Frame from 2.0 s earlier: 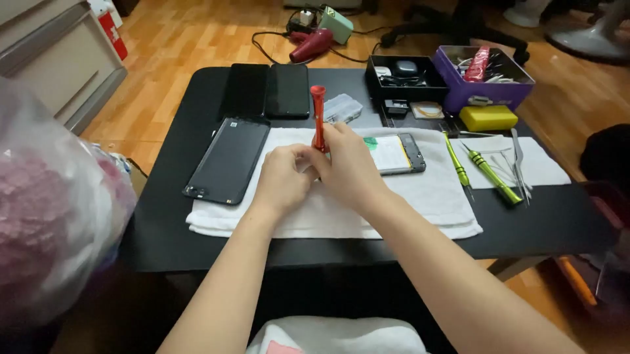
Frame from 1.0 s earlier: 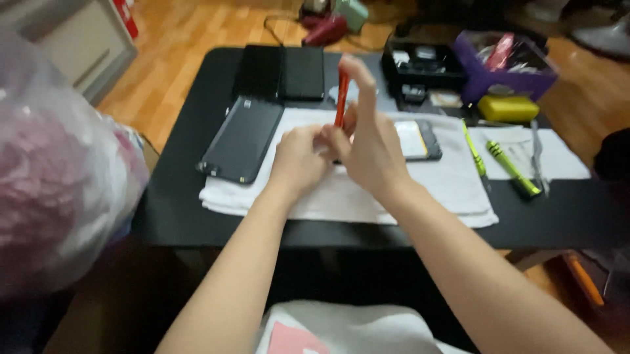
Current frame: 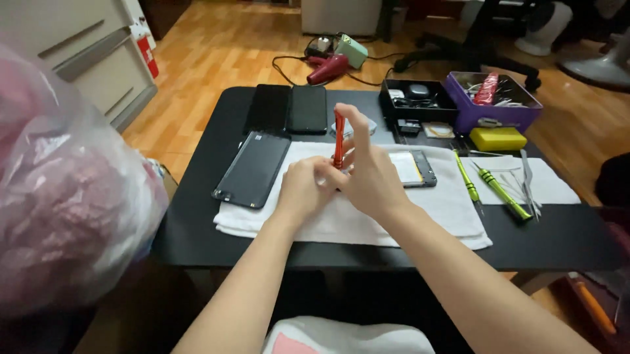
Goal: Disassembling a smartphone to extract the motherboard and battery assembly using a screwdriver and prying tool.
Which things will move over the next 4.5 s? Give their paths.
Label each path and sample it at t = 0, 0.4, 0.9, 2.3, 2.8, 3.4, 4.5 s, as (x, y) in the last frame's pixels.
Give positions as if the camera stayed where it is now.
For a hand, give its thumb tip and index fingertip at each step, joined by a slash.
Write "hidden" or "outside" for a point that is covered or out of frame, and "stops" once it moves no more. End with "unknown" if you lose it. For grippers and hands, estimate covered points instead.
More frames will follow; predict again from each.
left hand: (342, 178)/(340, 173) (341, 180)/(337, 176) (345, 181)/(342, 180) (340, 180)/(338, 189) (344, 181)/(343, 182) (348, 179)/(346, 181) (330, 185)/(336, 169)
right hand: (319, 165)/(341, 108) (335, 161)/(343, 106) (330, 165)/(350, 111) (337, 165)/(342, 111) (330, 164)/(342, 109) (329, 163)/(347, 109) (331, 163)/(357, 103)

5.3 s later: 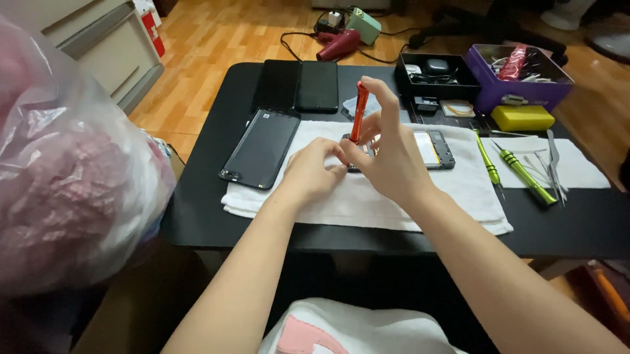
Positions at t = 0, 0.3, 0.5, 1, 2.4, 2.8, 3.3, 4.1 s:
red precision screwdriver: (357, 122) (356, 123) (359, 123) (403, 121) (411, 123) (412, 121) (412, 126) (426, 124)
opened smartphone with exposed battery: (411, 149) (411, 150) (410, 150) (393, 152) (398, 153) stops
left hand: (341, 172)/(345, 167) (339, 169)/(345, 165) (338, 170)/(344, 166) (337, 161)/(345, 166) (354, 160)/(349, 157) (349, 159)/(349, 159) (348, 161)/(350, 161) (364, 106)/(361, 108)
right hand: (344, 146)/(366, 82) (345, 142)/(366, 80) (350, 145)/(372, 83) (383, 135)/(435, 89) (389, 133)/(444, 90) (391, 134)/(447, 91) (395, 133)/(442, 95) (409, 130)/(459, 96)

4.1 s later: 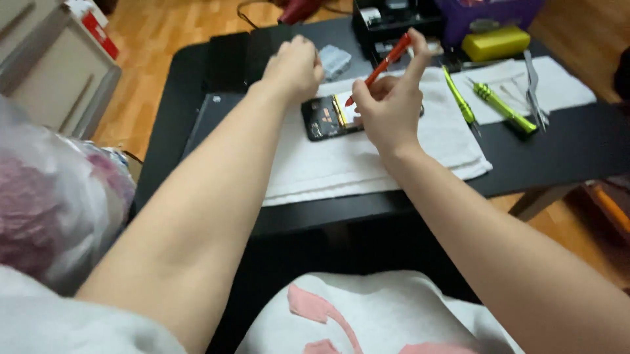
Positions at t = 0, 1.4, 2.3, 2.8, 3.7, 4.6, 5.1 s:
red precision screwdriver: (377, 72) (349, 77) (360, 74) (354, 77) (329, 74) (325, 73) (324, 67)
opened smartphone with exposed battery: (356, 111) (349, 113) (345, 114) stops
left hand: (318, 65)/(316, 69) (306, 111)/(314, 96) (294, 113)/(309, 99) (300, 117)/(308, 101) (323, 117)/(309, 100) stops
right hand: (360, 83)/(406, 32) (335, 88)/(368, 29) (346, 81)/(378, 29) (340, 84)/(368, 35) (321, 98)/(326, 31) (309, 94)/(321, 30) (326, 89)/(321, 24)

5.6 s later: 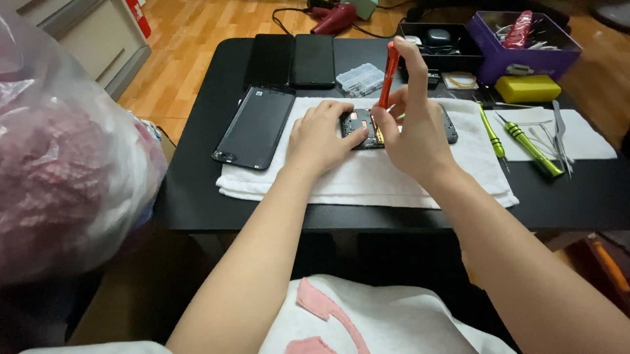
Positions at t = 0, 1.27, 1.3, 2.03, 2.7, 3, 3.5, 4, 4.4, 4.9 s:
red precision screwdriver: (387, 84) (386, 82) (387, 83) (399, 82) (396, 86) (387, 89) (402, 89) (400, 88) (418, 94) (439, 104)
left hand: (367, 128)/(353, 109) (366, 127)/(353, 110) (366, 127)/(353, 111) (366, 128)/(353, 110) (366, 128)/(353, 111) (365, 127)/(353, 110) (366, 127)/(353, 110) (367, 126)/(354, 109) (362, 128)/(356, 118) (365, 131)/(371, 129)
right hand: (375, 112)/(399, 44) (375, 111)/(400, 40) (376, 112)/(396, 41) (382, 111)/(414, 36) (386, 108)/(409, 45) (362, 114)/(394, 49) (382, 108)/(418, 48) (374, 104)/(418, 45) (406, 114)/(442, 55) (430, 112)/(477, 75)

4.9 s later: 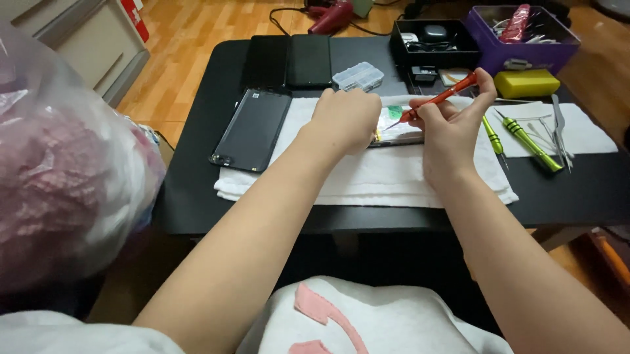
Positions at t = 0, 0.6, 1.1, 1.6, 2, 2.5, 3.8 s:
red precision screwdriver: (433, 101) (422, 97) (426, 98) (427, 99) (427, 99) (437, 98) (458, 108)
left hand: (361, 130)/(366, 127) (365, 136)/(373, 143) (368, 133)/(367, 132) (367, 138)/(372, 132) (368, 133)/(373, 127) (356, 90)/(352, 90) (364, 122)/(361, 90)
right hand: (425, 110)/(471, 71) (405, 99)/(439, 74) (409, 102)/(442, 77) (409, 102)/(439, 79) (411, 104)/(439, 82) (422, 99)/(447, 84) (447, 90)/(452, 95)

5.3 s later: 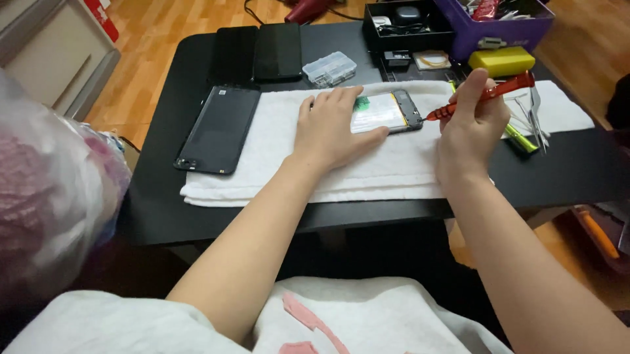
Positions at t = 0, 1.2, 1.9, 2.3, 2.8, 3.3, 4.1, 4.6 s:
red precision screwdriver: (474, 99) (419, 64) (437, 79) (467, 112) (439, 90) (465, 110) (387, 75) (373, 72)
opened smartphone with exposed battery: (370, 114) (363, 118) (362, 118) (362, 118) (360, 118) (360, 118) (361, 118) (355, 114)
left hand: (387, 130)/(359, 91) (325, 124)/(351, 92) (335, 109)/(340, 98) (320, 105)/(341, 99) (305, 120)/(328, 82) (294, 106)/(311, 72) (352, 145)/(326, 85) (349, 147)/(327, 84)
right hand: (484, 69)/(454, 101) (400, 53)/(408, 89) (417, 67)/(419, 100) (450, 100)/(436, 117) (418, 83)/(427, 123) (437, 99)/(434, 115) (375, 77)/(373, 78) (370, 103)/(366, 85)

